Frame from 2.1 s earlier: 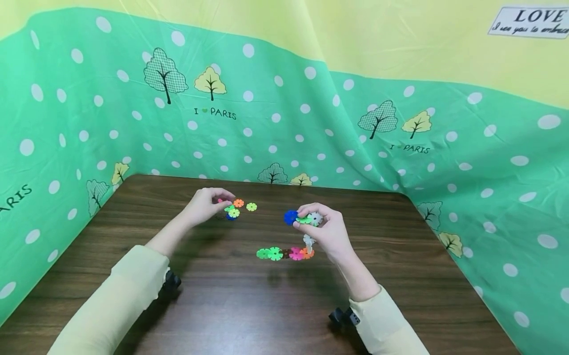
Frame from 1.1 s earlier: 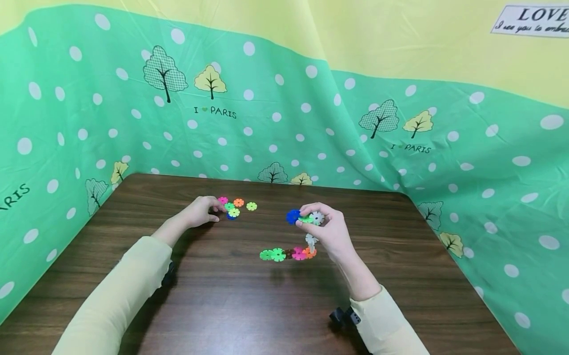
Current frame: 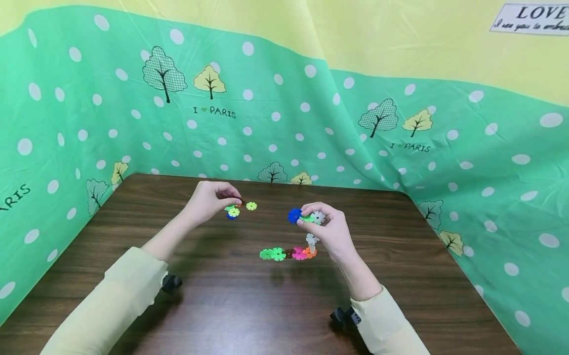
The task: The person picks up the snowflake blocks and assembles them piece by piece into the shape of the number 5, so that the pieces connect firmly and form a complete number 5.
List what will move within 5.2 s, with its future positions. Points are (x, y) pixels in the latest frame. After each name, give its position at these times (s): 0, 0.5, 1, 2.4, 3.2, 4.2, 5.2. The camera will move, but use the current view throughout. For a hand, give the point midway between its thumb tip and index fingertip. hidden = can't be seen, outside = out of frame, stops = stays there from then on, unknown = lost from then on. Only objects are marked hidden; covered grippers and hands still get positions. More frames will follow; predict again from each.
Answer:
brown snowflake block: (242, 200) (262, 204) (272, 203) (277, 207) (279, 211) (282, 219) (284, 222)
left hand: (248, 202) (266, 206) (280, 205) (283, 207) (284, 211) (287, 220) (288, 224)
right hand: (309, 219) (307, 218) (304, 221) (300, 225) (305, 220) (301, 222) (298, 226)

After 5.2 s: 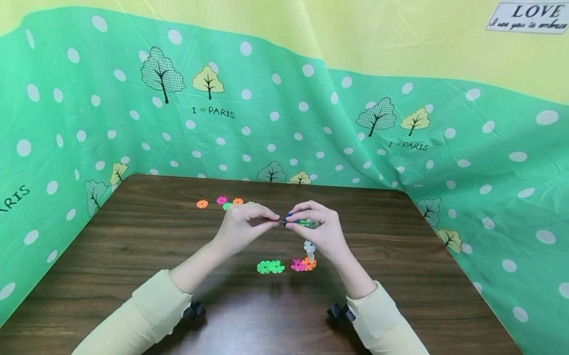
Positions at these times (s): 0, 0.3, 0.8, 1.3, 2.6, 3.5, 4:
orange snowflake block: (202, 204) (202, 204) (202, 204) (202, 204) (222, 204) (264, 213) (270, 217)
left hand: (287, 222) (274, 214) (227, 199) (212, 206) (234, 203) (274, 212) (281, 216)

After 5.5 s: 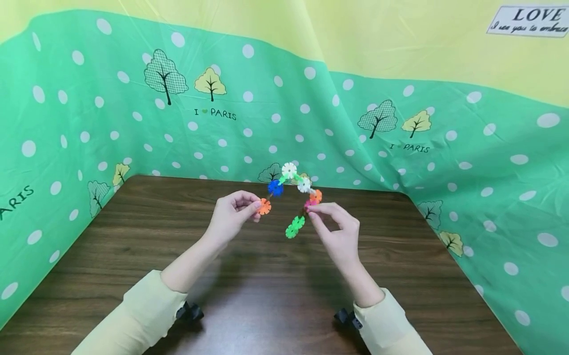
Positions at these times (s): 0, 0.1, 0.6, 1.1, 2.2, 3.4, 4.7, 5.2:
multicolored snowflake block chain: (304, 184) (302, 175) (286, 158) (287, 159) (279, 171) (284, 164) (286, 158) (289, 159)
brown snowflake block: (269, 196) (270, 194) (273, 197) (277, 200) (295, 205) (296, 201) (287, 196) (285, 196)
orange snowflake block: (264, 206) (265, 204) (277, 206) (282, 210) (304, 210) (305, 208) (294, 205) (291, 206)
yellow snowflake block: (234, 212) (234, 212) (234, 212) (234, 212) (234, 212) (242, 202) (282, 213) (281, 212)
left hand: (269, 205) (271, 203) (282, 209) (286, 212) (233, 205) (249, 204) (290, 218) (291, 216)
right hand: (318, 213) (311, 217) (293, 210) (296, 209) (315, 206) (317, 204) (307, 204) (303, 205)

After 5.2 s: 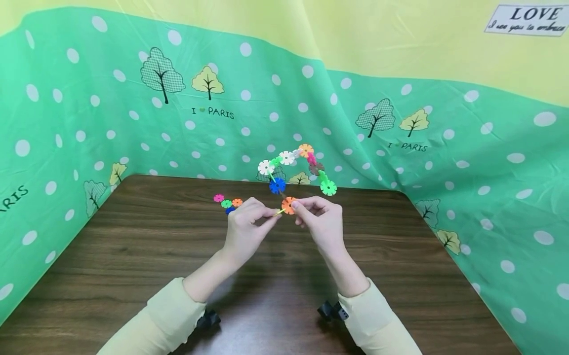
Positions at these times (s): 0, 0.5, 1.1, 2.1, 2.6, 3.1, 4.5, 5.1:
multicolored snowflake block chain: (287, 158) (289, 160) (284, 165) (274, 173) (267, 180) (267, 181) (274, 161) (280, 160)
brown snowflake block: (283, 195) (284, 198) (292, 200) (296, 204) (296, 206) (297, 206) (296, 198) (297, 197)
orange snowflake block: (289, 205) (290, 207) (300, 208) (305, 208) (306, 208) (306, 208) (305, 204) (306, 203)
yellow snowflake block: (279, 211) (282, 212) (293, 217) (302, 220) (305, 221) (306, 221) (299, 215) (300, 214)
blue snowflake block: (230, 210) (230, 210) (230, 210) (230, 210) (230, 219) (229, 220) (287, 223) (291, 221)
left hand: (289, 215) (291, 216) (281, 215) (239, 217) (238, 221) (237, 222) (291, 223) (296, 220)
right hand: (302, 204) (301, 206) (311, 205) (316, 203) (316, 204) (316, 203) (316, 198) (317, 199)

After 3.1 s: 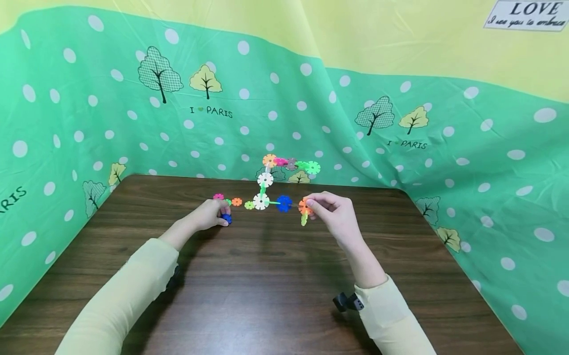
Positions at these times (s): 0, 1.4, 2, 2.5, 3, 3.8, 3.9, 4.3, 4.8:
multicolored snowflake block chain: (265, 179) (272, 160) (278, 158) (275, 159) (283, 155) (288, 154) (289, 153) (293, 151) (297, 151)
yellow snowflake block: (304, 220) (298, 213) stops
blue snowflake block: (227, 219) (282, 222) (287, 220) (286, 217) stops
left hand: (236, 221) (289, 221) (295, 219) (293, 217) (294, 217) (292, 215) stops

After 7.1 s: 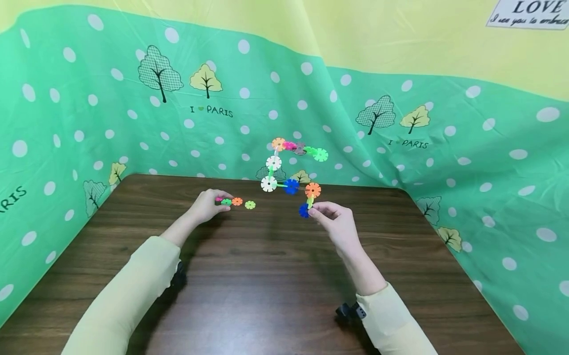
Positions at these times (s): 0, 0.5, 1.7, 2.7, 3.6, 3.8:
multicolored snowflake block chain: (274, 163) (269, 165) (265, 165) (258, 160) stops
brown snowflake block: (302, 188) (298, 190) (296, 189) (289, 188) stops
orange snowflake block: (313, 190) (308, 191) (305, 190) (299, 190) stops
yellow snowflake block: (310, 202) (306, 203) (304, 202) (296, 203) stops
blue snowflake block: (305, 211) (301, 212) (299, 212) (291, 211) stops
green snowflake block: (227, 202) (227, 211) (242, 213) (275, 221) (280, 219) (279, 218)
left hand: (239, 203) (234, 212) (249, 211) (284, 218) (286, 215) (288, 217)
right hand: (319, 210) (315, 212) (312, 212) (304, 211) stops

